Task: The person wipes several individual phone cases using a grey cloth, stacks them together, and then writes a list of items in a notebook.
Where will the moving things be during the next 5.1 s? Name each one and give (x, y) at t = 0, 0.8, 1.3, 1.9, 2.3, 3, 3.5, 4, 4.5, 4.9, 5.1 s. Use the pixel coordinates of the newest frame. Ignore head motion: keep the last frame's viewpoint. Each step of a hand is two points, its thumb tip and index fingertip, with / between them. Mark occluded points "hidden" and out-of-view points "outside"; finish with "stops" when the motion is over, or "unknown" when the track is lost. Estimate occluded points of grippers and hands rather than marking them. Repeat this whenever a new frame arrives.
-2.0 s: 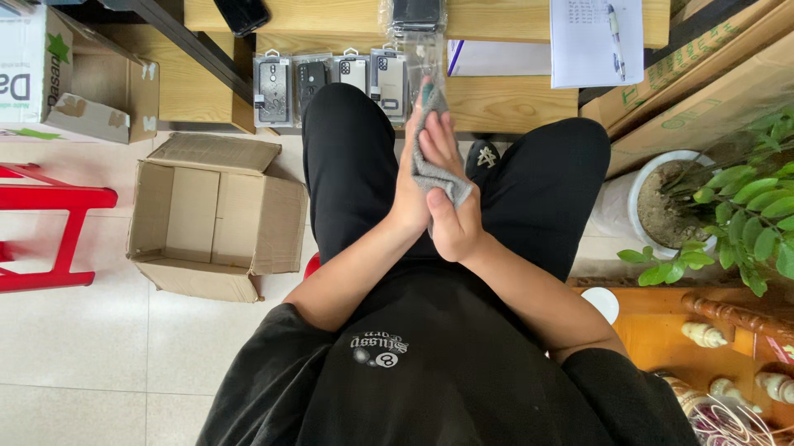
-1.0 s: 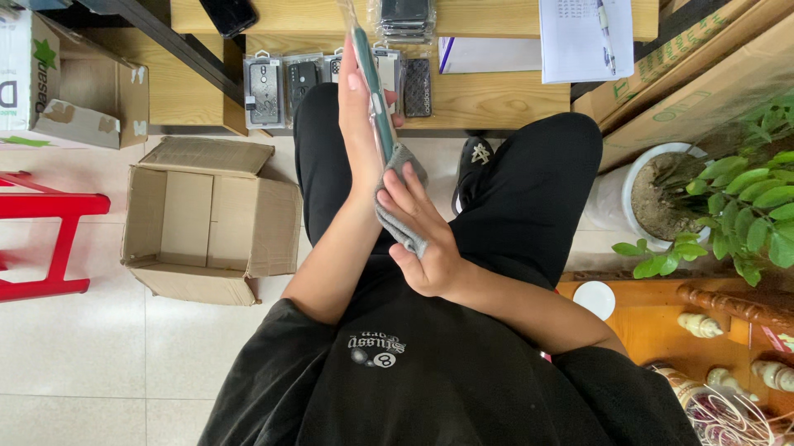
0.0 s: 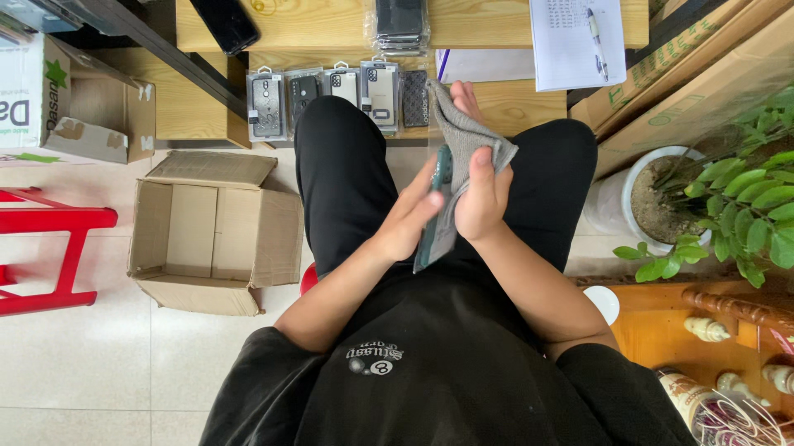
grey cloth: (466, 139) (484, 154) (467, 162) (469, 166) (397, 183) (491, 125) (425, 177) (500, 125) (419, 177) (434, 171) (427, 184)
green-edged clear phone case in plastic sleeve: (434, 206) (400, 133) (387, 138) (403, 132) (377, 130) (413, 187) (400, 153) (420, 172) (423, 137) (428, 218) (437, 180)
left hand: (444, 197)/(451, 150) (429, 160)/(426, 142) (417, 151)/(415, 138) (417, 160)/(399, 134) (337, 133)/(391, 100) (408, 208)/(424, 160) (386, 178)/(402, 136) (411, 186)/(424, 138) (375, 167)/(411, 144) (430, 221)/(436, 158) (432, 207)/(436, 158)
right hand: (483, 154)/(460, 104) (499, 150)/(472, 123) (483, 153)/(457, 125) (453, 157)/(463, 136) (373, 260)/(356, 208) (534, 110)/(489, 108) (422, 223)/(416, 168) (521, 134)/(508, 94) (382, 243)/(383, 175) (439, 221)/(423, 152) (410, 250)/(388, 192)

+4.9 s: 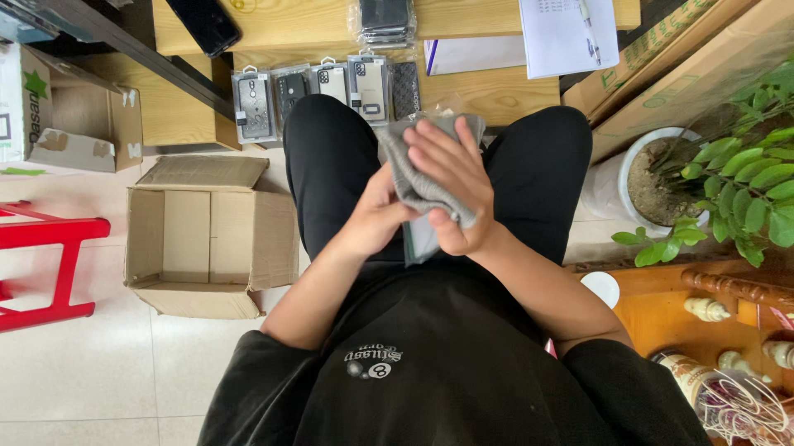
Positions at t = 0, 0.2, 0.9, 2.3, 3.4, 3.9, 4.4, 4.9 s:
grey cloth: (424, 171) (418, 184) (422, 177) (423, 181) (420, 167) (468, 151) (474, 150) (433, 180)
green-edged clear phone case in plastic sleeve: (422, 217) (429, 178) hidden (413, 235) (416, 227) (421, 217) (416, 218) (413, 234)
left hand: (424, 219)/(427, 155) (426, 206)/(427, 156) (420, 211)/(428, 213) (424, 209)/(440, 172) (411, 206)/(429, 162) (408, 222)/(435, 158) (403, 211)/(424, 135) (409, 221)/(433, 165)
right hand: (432, 222)/(412, 151) (405, 252)/(379, 194) (414, 218)/(393, 171) (415, 234)/(392, 191) (415, 201)/(403, 157) (463, 160)/(463, 132) (460, 189)/(462, 130) (431, 214)/(412, 178)

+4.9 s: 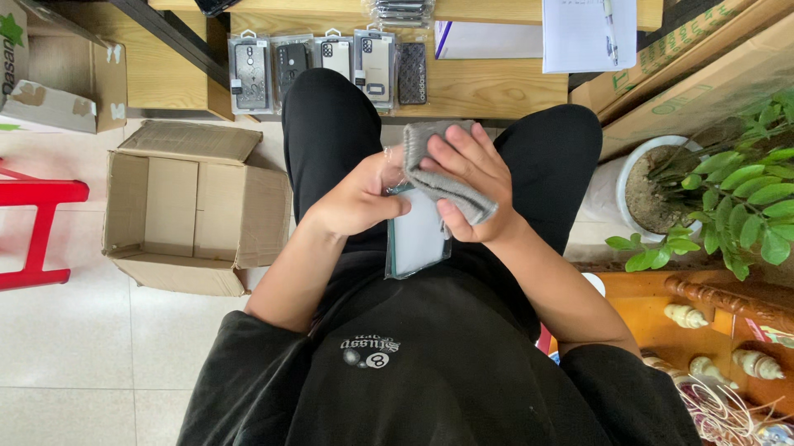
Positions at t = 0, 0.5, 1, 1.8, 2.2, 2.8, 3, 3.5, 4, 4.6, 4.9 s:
grey cloth: (444, 171) (497, 147) (478, 144) (453, 188) (498, 120) (460, 185) (465, 163) (474, 158) (436, 157) (507, 92) (487, 112)
green-edged clear phone case in plastic sleeve: (417, 225) (419, 221) (420, 235) (403, 147) (433, 181) (398, 126) (409, 141) (394, 119) (449, 120) (434, 189) (370, 63)
left hand: (413, 211)/(444, 154) (399, 209)/(424, 125) (420, 215)/(437, 143) (403, 144)/(404, 133) (439, 179)/(439, 166) (374, 121)/(382, 97) (391, 135)/(405, 112) (368, 114)/(385, 91) (393, 147)/(435, 125) (410, 202)/(454, 162) (391, 68)/(370, 30)
right hand: (439, 207)/(422, 167) (501, 175)/(504, 143) (480, 157)/(467, 140) (436, 220)/(444, 159) (495, 147)/(497, 112) (451, 208)/(447, 151) (453, 183)/(458, 126) (456, 203)/(469, 135) (403, 199)/(405, 142) (556, 80)/(526, 54) (532, 93)/(509, 95)

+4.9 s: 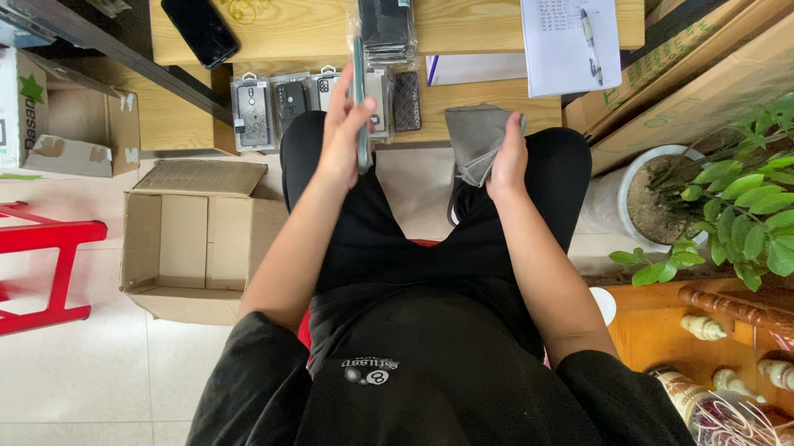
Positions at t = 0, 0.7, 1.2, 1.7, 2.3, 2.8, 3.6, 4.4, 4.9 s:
grey cloth: (476, 139) (455, 139) (469, 133) (447, 129) (437, 135) (447, 156) (502, 122) (481, 131) (525, 108)
green-edged clear phone case in plastic sleeve: (360, 102) (392, 19) (384, 8) stops
dark patterned Adidas phone case in plastic sleeve: (406, 102) (406, 102) (406, 102) (406, 102) (406, 102) (406, 102) (406, 102) (415, 109) (451, 112)
left hand: (376, 109)/(356, 72) outside outside (444, 133)/(439, 122) (426, 135)/(421, 127) (443, 129)/(436, 125) (423, 121)/(419, 129) (420, 133)/(412, 144) (461, 158)/(446, 129)
right hand: (518, 120)/(497, 121) (483, 116)/(483, 120) (500, 113)/(492, 118) (468, 125)/(466, 116) (474, 136)/(472, 126) (477, 130)/(462, 129) (541, 103)/(527, 117) (514, 110)/(510, 131) (564, 113)/(546, 102)

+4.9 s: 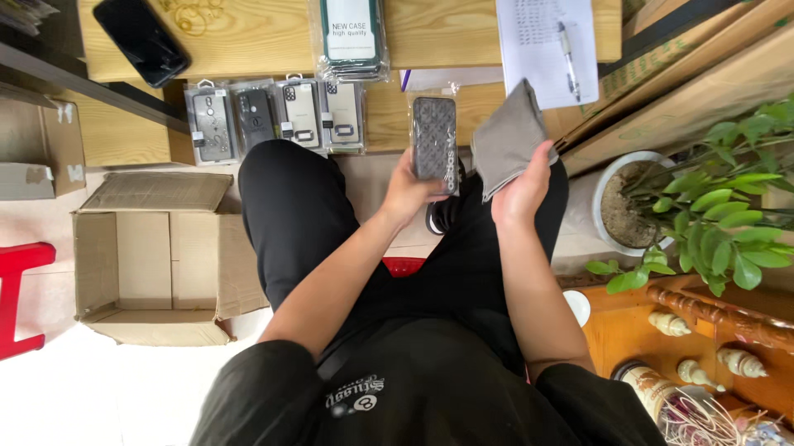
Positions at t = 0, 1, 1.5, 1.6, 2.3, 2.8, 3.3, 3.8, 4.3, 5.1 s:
grey cloth: (509, 139) (421, 252) (470, 249) (476, 254) (403, 270) (449, 264) (436, 269) (422, 280) (425, 285) (398, 289)
dark patterned Adidas phone case in plastic sleeve: (434, 145) (411, 208) (378, 225) (405, 248) (386, 227) (372, 222) (388, 243) (351, 253) (349, 235) (377, 231)
left hand: (447, 188)/(430, 159) (376, 234)/(396, 190) (371, 235)/(349, 181) (395, 254)/(378, 197) (354, 229)/(354, 178) (388, 233)/(368, 198) (402, 235)/(407, 243) (388, 229)/(390, 267) (365, 246)/(350, 205) (356, 228)/(378, 199)
right hand: (547, 146)/(528, 131) (387, 311)/(372, 266) (488, 262)/(474, 224) (490, 295)/(463, 227) (387, 336)/(369, 288) (480, 246)/(443, 218) (451, 244)/(432, 225) (430, 260)/(418, 244) (429, 324)/(408, 274) (390, 353)/(367, 298)

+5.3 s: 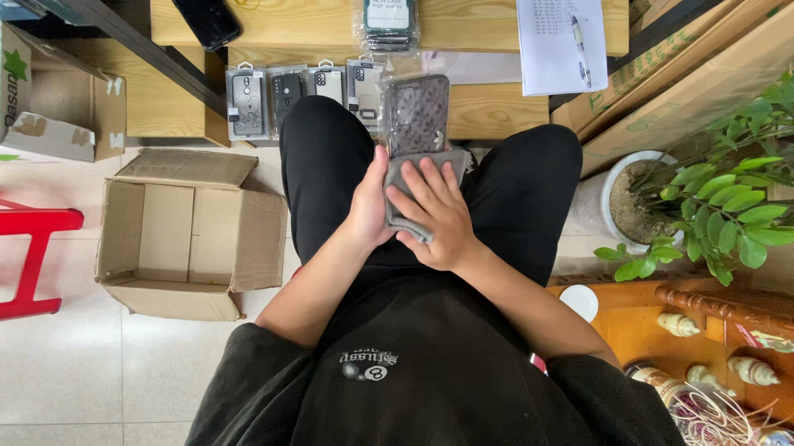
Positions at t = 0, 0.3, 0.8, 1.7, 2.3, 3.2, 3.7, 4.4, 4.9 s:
grey cloth: (424, 188) (445, 152) (487, 140) (448, 186) (410, 215) (474, 147) (405, 205) (465, 154) (447, 185)
dark patterned Adidas phone case in plastic sleeve: (414, 130) (432, 168) (422, 181) (435, 161) (380, 107) (438, 210) (395, 135) (436, 214) (419, 220)
left hand: (384, 158)/(424, 143) (407, 176)/(450, 183) (416, 194)/(430, 150) (424, 183)/(427, 126) (364, 118)/(365, 75) (451, 241)/(446, 154) (367, 158)/(397, 132) (432, 236)/(442, 183) (430, 213)/(451, 183)
right hand: (396, 241)/(387, 194) (416, 195)/(415, 145) (499, 149)/(486, 118) (459, 223)/(440, 158) (432, 264)/(400, 207) (492, 167)/(470, 102) (397, 269)/(384, 210) (453, 197)/(452, 126) (443, 216)/(438, 158)

